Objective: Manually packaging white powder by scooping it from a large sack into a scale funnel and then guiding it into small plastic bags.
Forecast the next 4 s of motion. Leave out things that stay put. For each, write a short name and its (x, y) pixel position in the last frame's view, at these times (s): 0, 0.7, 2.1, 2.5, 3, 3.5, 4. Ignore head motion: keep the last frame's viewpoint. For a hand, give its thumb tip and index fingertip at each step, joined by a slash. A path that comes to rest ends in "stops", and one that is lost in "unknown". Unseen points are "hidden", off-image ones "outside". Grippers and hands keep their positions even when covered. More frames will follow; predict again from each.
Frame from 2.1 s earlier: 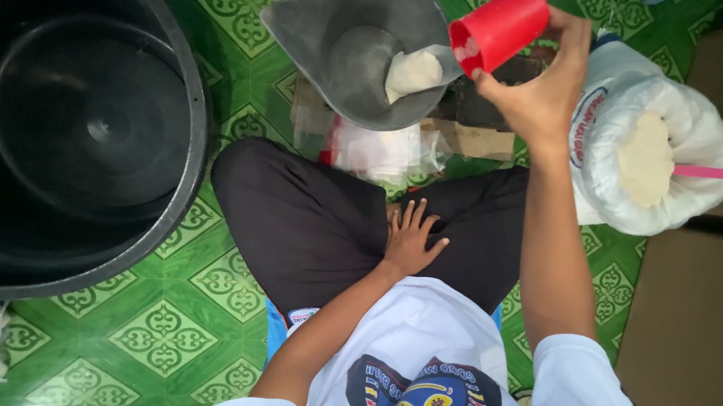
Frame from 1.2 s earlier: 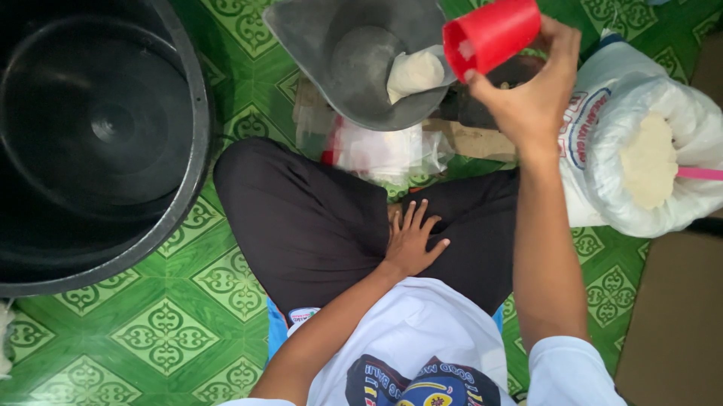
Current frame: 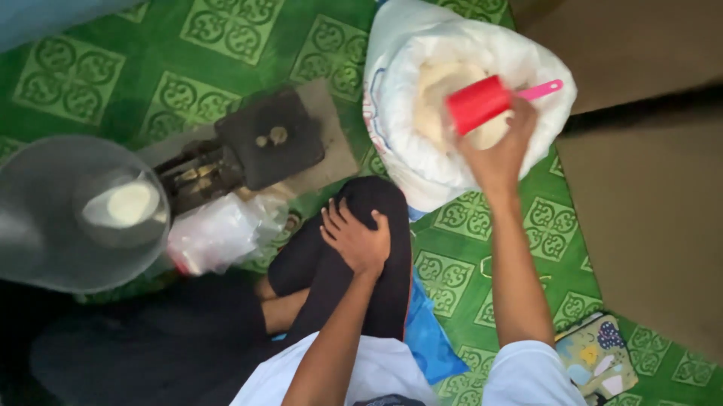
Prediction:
red plastic cup: (478, 105) (483, 90) (500, 115) (500, 116) (501, 112) (448, 121) (251, 152)
left hand: (375, 216)/(342, 200) (371, 213)/(340, 201) (368, 216)/(338, 203) (368, 216)/(337, 205) (368, 215)/(338, 203) (377, 213)/(343, 200) (370, 276)/(353, 239)
right hand: (451, 131)/(507, 93) (468, 120)/(509, 75) (497, 131)/(524, 113) (511, 131)/(513, 109) (505, 124)/(524, 112) (457, 131)/(472, 109) (265, 176)/(273, 125)

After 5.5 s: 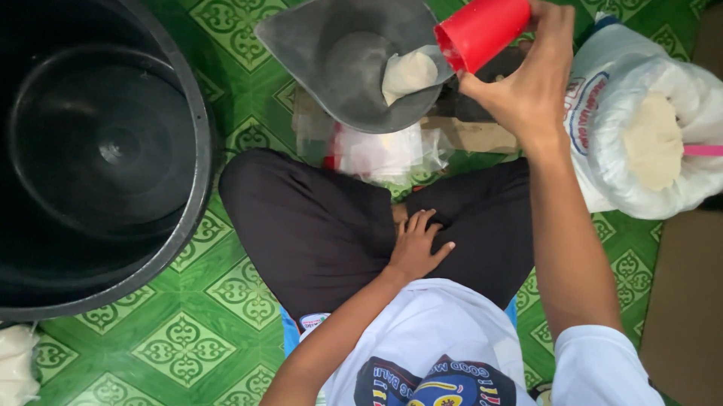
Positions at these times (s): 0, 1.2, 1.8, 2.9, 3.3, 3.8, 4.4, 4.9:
red plastic cup: (482, 30) (479, 36) (469, 38) (494, 37) (491, 38) (520, 41) (486, 30) (479, 33)
left hand: (452, 243)/(441, 226) (452, 244)/(441, 228) (452, 244)/(442, 229) (452, 244)/(442, 229) (453, 244)/(442, 229) (439, 216)/(439, 200) (429, 239)/(426, 225) (432, 245)/(426, 239)
right hand: (461, 66)/(519, 9) (456, 66)/(518, 7) (446, 66)/(509, 3) (489, 58)/(536, 9) (487, 61)/(524, 17) (528, 66)/(546, 35) (468, 70)/(523, 12) (461, 75)/(516, 17)

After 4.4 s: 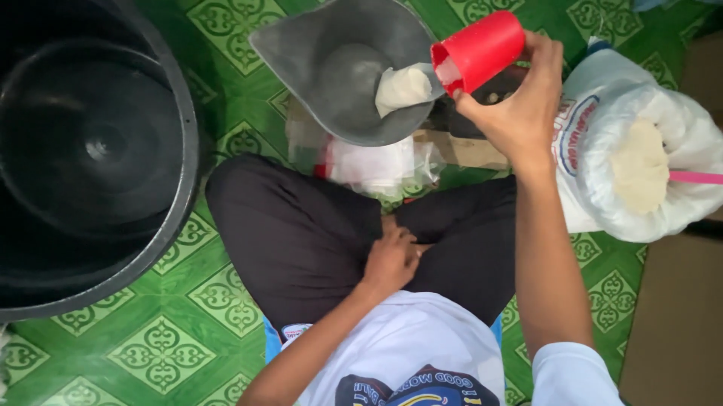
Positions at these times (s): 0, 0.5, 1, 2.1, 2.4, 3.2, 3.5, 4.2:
red plastic cup: (478, 53) (470, 56) (470, 56) (479, 56) (497, 57) stops
left hand: (416, 253)/(414, 238) (420, 259)/(414, 253) (421, 259)/(415, 250) (420, 258)/(416, 250) (413, 232)/(418, 218) (389, 195)/(393, 182) stops
right hand: (460, 91)/(514, 39) (453, 96)/(507, 43) (451, 94)/(505, 43) (467, 86)/(515, 49) (498, 83)/(523, 57) stops

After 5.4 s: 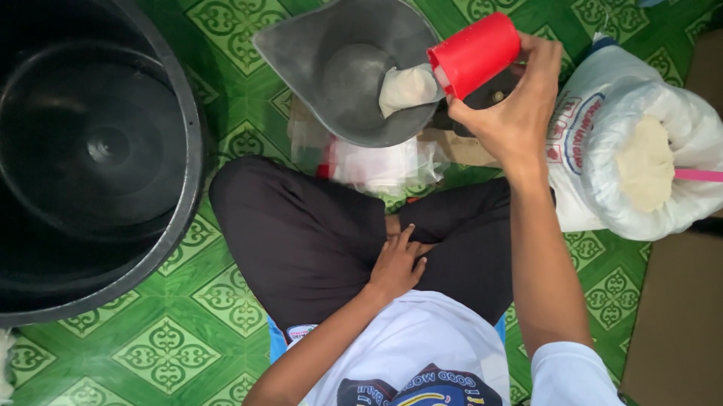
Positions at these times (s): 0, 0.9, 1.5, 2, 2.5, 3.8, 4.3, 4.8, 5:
red plastic cup: (474, 55) (483, 58) (495, 57) (494, 57) (495, 58) (479, 57) (475, 58) (491, 58) (491, 58)
right hand: (451, 93)/(512, 41) (473, 88)/(515, 51) (494, 86)/(521, 54) (494, 85)/(519, 55) (495, 85)/(519, 56) (455, 89)/(518, 48) (456, 92)/(514, 51) (487, 86)/(520, 54) (487, 87)/(519, 54)

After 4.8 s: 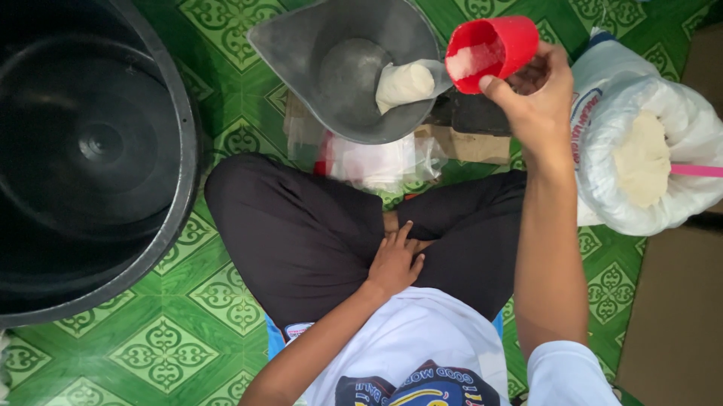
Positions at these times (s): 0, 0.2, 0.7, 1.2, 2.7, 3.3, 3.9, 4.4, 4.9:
red plastic cup: (491, 52) (492, 52) (494, 52) (539, 66) (660, 156) stops
left hand: (423, 256)/(417, 245) (423, 256)/(416, 245) (422, 256)/(415, 247) (420, 255)/(415, 244) (405, 251)/(393, 237) (408, 252)/(399, 238) (435, 237)/(434, 228) (437, 144)/(440, 125) (434, 110)/(433, 92)
right hand: (487, 80)/(521, 48) (487, 81)/(520, 48) (491, 80)/(521, 50) (556, 89)/(553, 76) (691, 175)/(698, 164) (671, 169)/(704, 159) (537, 164)/(533, 171) (503, 82)/(508, 71) (449, 68)/(453, 56)

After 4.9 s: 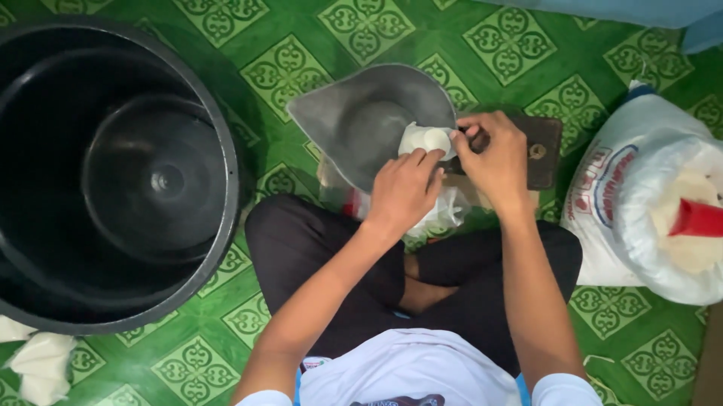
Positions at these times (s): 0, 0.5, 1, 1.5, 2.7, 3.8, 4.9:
small clear plastic bag of white powder: (426, 141) (426, 140) (427, 138) (402, 157) (372, 231) (375, 257) (359, 246)
left hand: (441, 172)/(442, 156) (430, 165)/(429, 160) (409, 151)/(411, 148) (369, 157)/(372, 163) (393, 266)/(364, 214) (397, 278)/(374, 214) (389, 268)/(362, 217)
right hand: (456, 135)/(460, 125) (453, 132)/(452, 127) (456, 126)/(455, 125) (463, 138)/(457, 146) (381, 269)/(350, 198) (361, 245)/(343, 223) (354, 257)/(390, 243)

